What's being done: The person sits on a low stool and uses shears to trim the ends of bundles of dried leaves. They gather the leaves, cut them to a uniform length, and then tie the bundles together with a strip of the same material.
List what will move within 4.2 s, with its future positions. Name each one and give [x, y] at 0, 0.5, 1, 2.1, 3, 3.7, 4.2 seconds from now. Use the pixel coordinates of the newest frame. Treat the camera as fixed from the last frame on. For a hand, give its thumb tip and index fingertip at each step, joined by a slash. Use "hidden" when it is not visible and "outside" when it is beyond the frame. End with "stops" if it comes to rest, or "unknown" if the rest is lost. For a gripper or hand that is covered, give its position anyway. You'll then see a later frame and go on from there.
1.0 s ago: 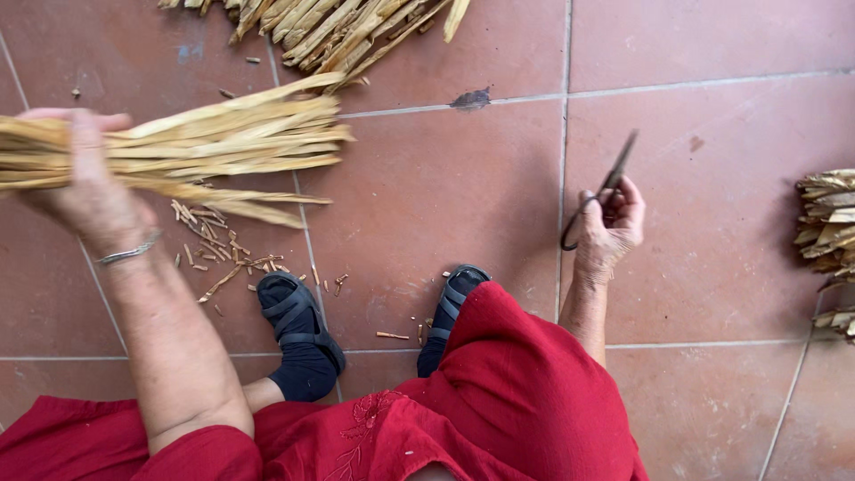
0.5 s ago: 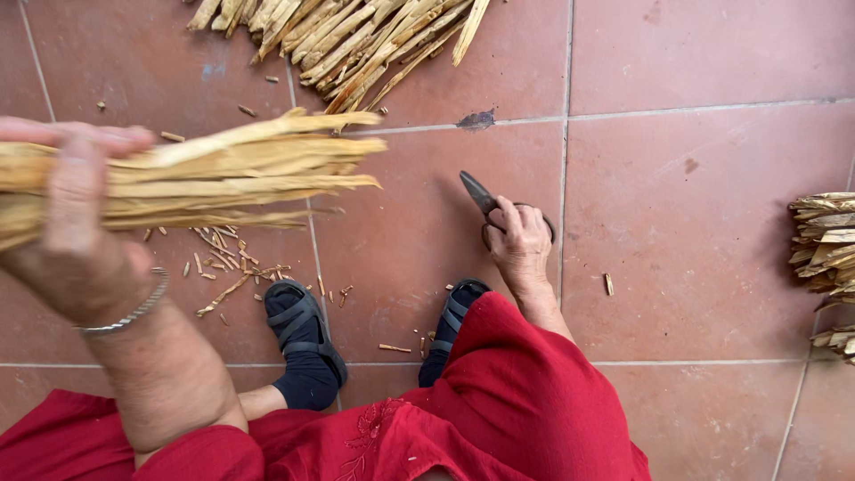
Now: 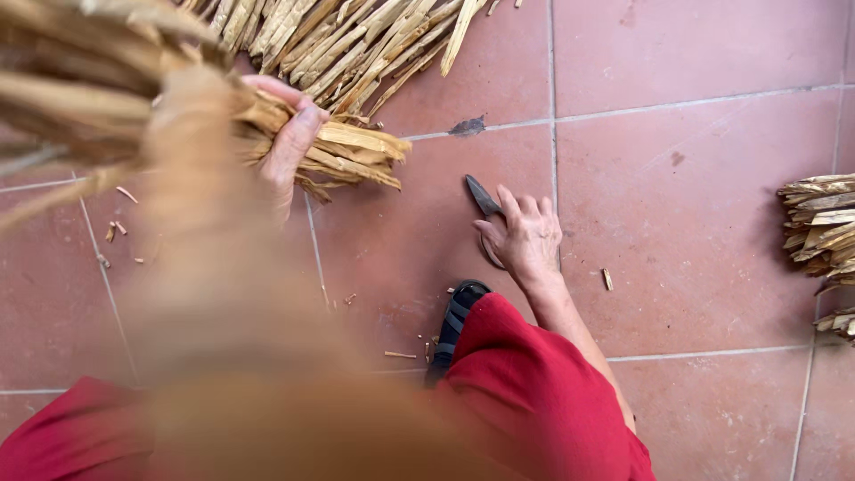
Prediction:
bundle of dried leaves: [174, 107] [478, 78] [710, 116] [700, 113] stops
bundle of dried leaves: [381, 51] [381, 51] [381, 51] [381, 51] outside [409, 5] outside
left hand: [311, 103]/[292, 90] [521, 105]/[511, 59] [467, 184]/[461, 132] [364, 46]/[358, 20] [368, 59]/[363, 53] [380, 114]/[369, 81] [395, 176]/[401, 121]
right hand: [476, 228]/[497, 186] [424, 219]/[457, 169] [613, 165]/[658, 152] [679, 146]/[702, 128] [460, 46]/[475, 51] [401, 114]/[421, 111] [397, 105]/[413, 107]

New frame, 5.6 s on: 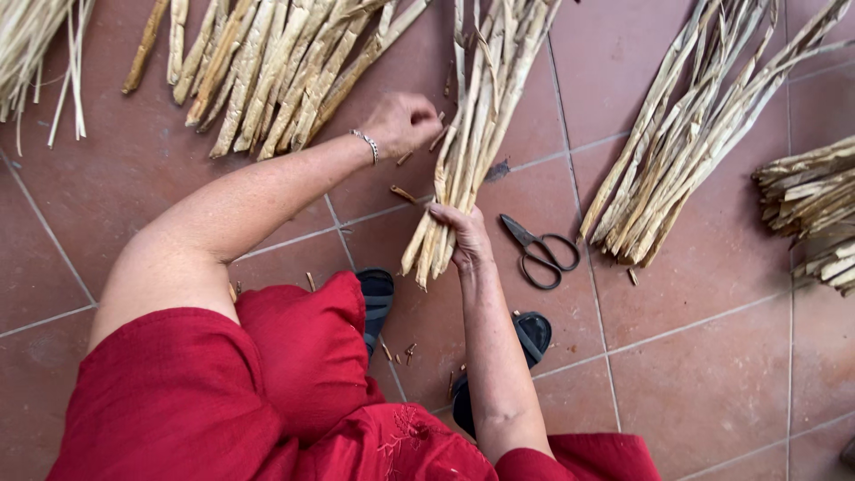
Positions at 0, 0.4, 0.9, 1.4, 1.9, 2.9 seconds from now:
bundle of dried leaves: [484, 114] [501, 110] [472, 121] [532, 90] [577, 93] [525, 50]
single dried leaf stalk: hidden outside [436, 123] hidden hidden hidden
left hand: [433, 122]/[431, 113] [353, 26]/[345, 20] [445, 117]/[433, 108] [374, 71]/[395, 25] [404, 76]/[402, 26] [458, 166]/[473, 97]
right hand: [435, 206]/[438, 195] [450, 215]/[450, 199] [431, 205]/[429, 181] [483, 202]/[487, 176] [486, 180]/[491, 156] [502, 58]/[529, 17]

